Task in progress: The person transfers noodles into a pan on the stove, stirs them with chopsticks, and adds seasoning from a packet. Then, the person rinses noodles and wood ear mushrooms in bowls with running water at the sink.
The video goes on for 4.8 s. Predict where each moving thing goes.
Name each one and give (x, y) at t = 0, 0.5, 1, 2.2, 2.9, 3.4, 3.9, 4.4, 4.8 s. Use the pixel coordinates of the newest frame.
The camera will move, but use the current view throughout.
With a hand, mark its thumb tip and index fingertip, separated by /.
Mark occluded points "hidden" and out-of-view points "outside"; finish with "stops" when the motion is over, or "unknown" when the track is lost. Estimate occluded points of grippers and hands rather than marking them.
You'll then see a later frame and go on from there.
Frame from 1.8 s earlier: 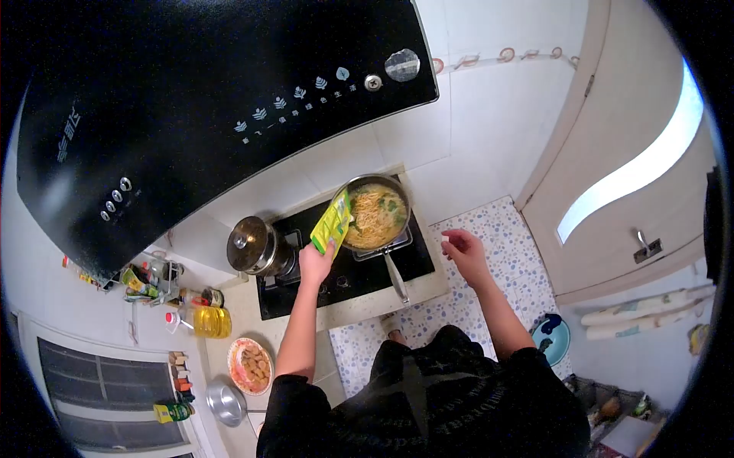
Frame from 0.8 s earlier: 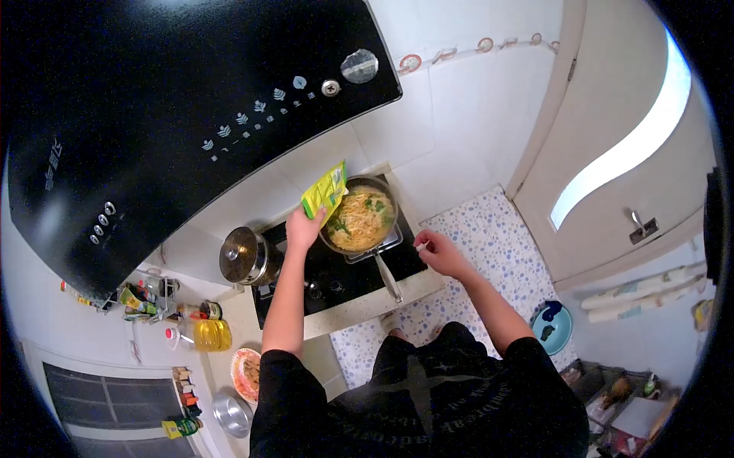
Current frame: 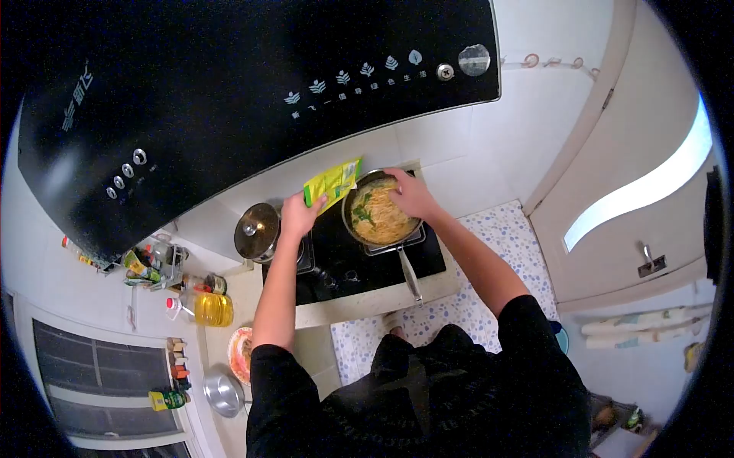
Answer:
yellow-green seasoning pouch: (333, 183) (343, 203) (371, 195) (348, 218) (355, 194) (348, 187) (348, 235) (307, 293) (245, 322)
small white pouch cap: hidden hidden hidden (434, 202) (441, 209) (431, 212) (419, 215) (312, 269) (236, 304)
left hand: (324, 199)/(314, 195) (332, 219)/(324, 216) (362, 211)/(353, 205) (339, 230)/(328, 228) (347, 207)/(337, 202) (346, 201)/(342, 197) (346, 257)/(353, 250) (306, 320)/(306, 308) (244, 346)/(241, 335)
right hand: (393, 192)/(389, 170) (388, 197)/(376, 171) (410, 198)/(401, 171) (428, 201)/(427, 199) (442, 212)/(439, 206) (457, 212)/(456, 203) (424, 220)/(421, 212) (320, 269)/(311, 263) (235, 302)/(234, 297)

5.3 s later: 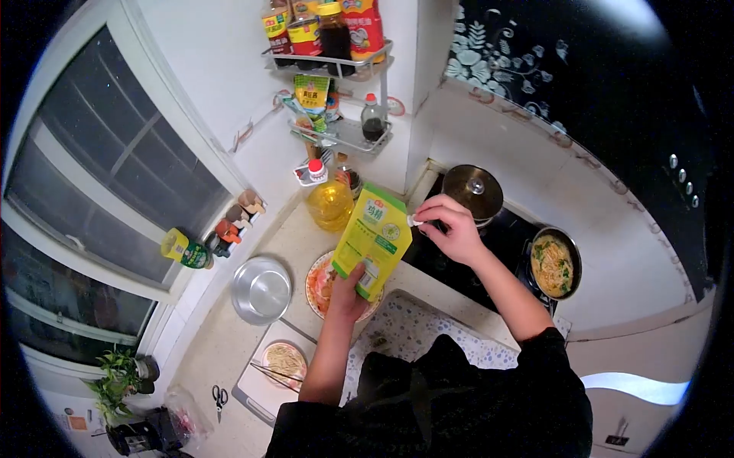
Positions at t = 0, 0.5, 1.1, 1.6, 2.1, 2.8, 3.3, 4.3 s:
yellow-green seasoning pouch: (374, 240) (357, 218) (356, 179) (352, 117) (358, 113) stops
small white pouch cap: (415, 220) (399, 189) (394, 145) (375, 101) (385, 89) hidden hidden (392, 94)
pair of dark chopsticks: (279, 376) (279, 376) (279, 376) (279, 376) (279, 376) (273, 376) (342, 290) (579, 275)
left hand: (361, 265)/(363, 252) (350, 244)/(343, 231) (355, 207)/(349, 199) (313, 287)/(317, 277) (281, 372)/(281, 366) (299, 388)/(287, 392) (345, 338)/(351, 337) (538, 332)/(531, 325)
right hand: (423, 226)/(421, 218) (402, 182)/(407, 190) (379, 169)/(378, 172) (374, 108)/(375, 104) (378, 116)/(387, 101) (333, 322)/(325, 311) (369, 342)/(351, 329) (590, 273)/(585, 277)

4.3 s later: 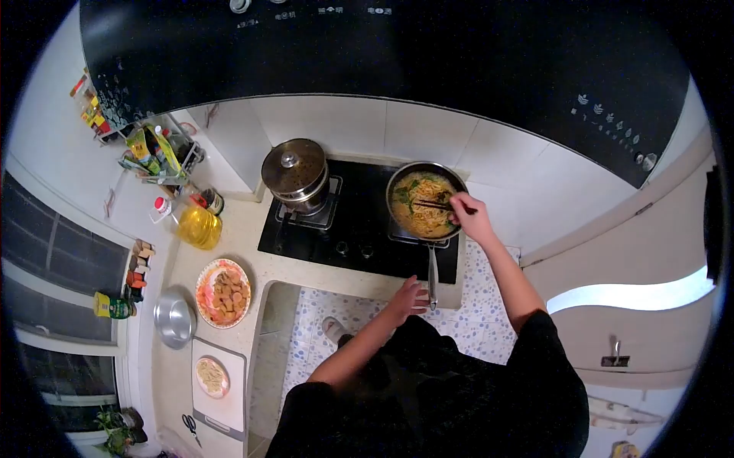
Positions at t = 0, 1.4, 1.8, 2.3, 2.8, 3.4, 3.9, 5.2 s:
pair of dark chopsticks: (442, 206) (435, 190) (438, 194) (442, 200) (428, 219) (444, 205) (455, 205) (443, 183)
left hand: (419, 285)/(415, 277) (436, 285)/(430, 271) (435, 283)/(430, 274) (434, 283)/(428, 273) (434, 284)/(432, 282) stops
right hand: (452, 200)/(451, 206) (438, 174)/(440, 184) (436, 189)/(439, 189) (444, 191)/(444, 196) (429, 215)/(429, 216) (446, 205)/(448, 206) (459, 194)/(458, 200) (440, 169)/(443, 174)

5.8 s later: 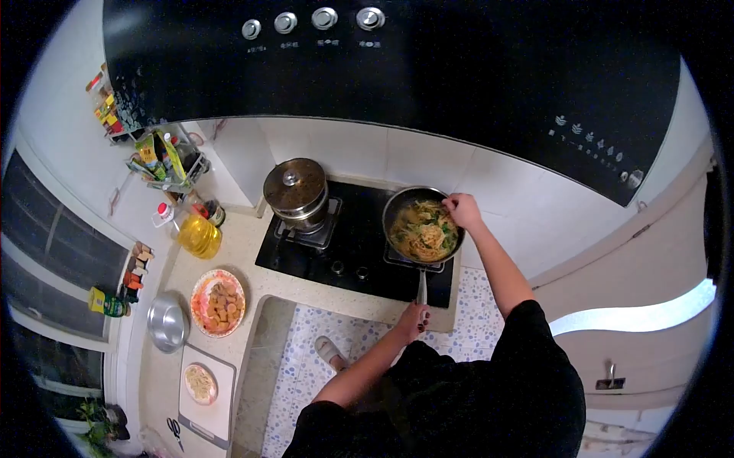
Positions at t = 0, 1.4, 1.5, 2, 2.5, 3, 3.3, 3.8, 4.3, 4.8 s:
pair of dark chopsticks: (444, 206) (442, 226) (440, 232) (425, 225) (453, 233) (446, 248) (443, 214) (418, 212) (422, 221) (442, 221)
right hand: (443, 201)/(448, 202) (440, 214)/(443, 221) (441, 219)/(442, 228) (426, 220)/(430, 222) (451, 228)/(455, 233) (448, 240)/(450, 248) (441, 210)/(446, 215) (414, 208)/(420, 210) (419, 219)/(421, 217) (443, 213)/(446, 216)

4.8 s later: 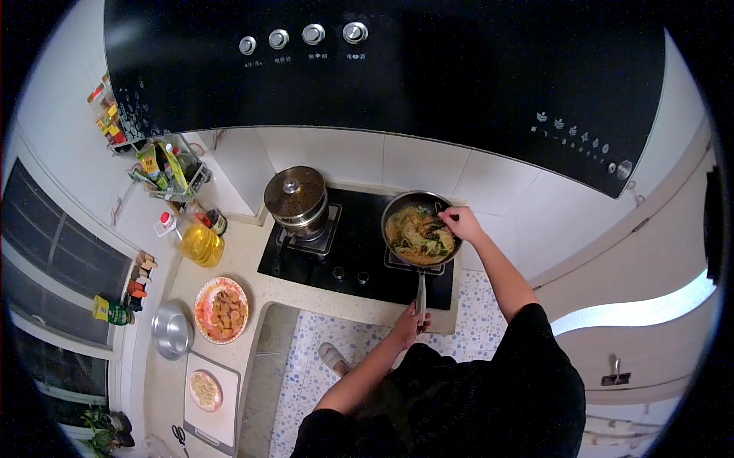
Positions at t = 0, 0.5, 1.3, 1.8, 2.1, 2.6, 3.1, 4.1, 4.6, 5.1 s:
pair of dark chopsticks: (439, 223) (442, 222) (465, 235) (424, 251) (417, 239) (413, 233) (436, 224) (434, 227) (451, 232) (454, 233)
right hand: (440, 216)/(444, 218) (441, 220)/(446, 221) (462, 231)/(466, 236) (427, 248)/(429, 247) (420, 233)/(423, 233) (407, 232)/(411, 231) (436, 219)/(440, 222) (434, 217)/(439, 222) (459, 222)/(459, 228) (463, 219)/(462, 230)

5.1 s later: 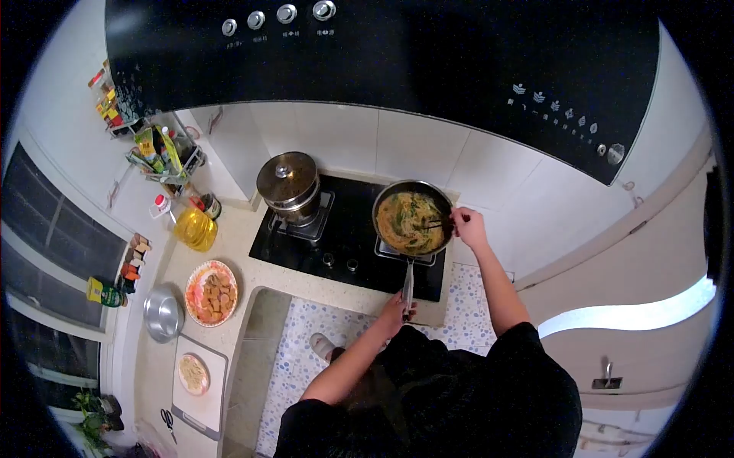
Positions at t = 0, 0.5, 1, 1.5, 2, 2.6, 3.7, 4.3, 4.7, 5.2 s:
pair of dark chopsticks: (444, 222) (448, 222) (454, 214) (427, 218) (408, 234) (415, 227) (425, 224) (417, 200) (419, 217) (428, 220)
right hand: (453, 208)/(453, 219) (454, 212)/(455, 218) (455, 202)/(458, 207) (429, 215)/(434, 216) (412, 227)/(413, 227) (411, 225)/(414, 223) (424, 221)/(429, 223) (410, 192)/(416, 195) (424, 214)/(427, 216) (432, 221)/(436, 222)

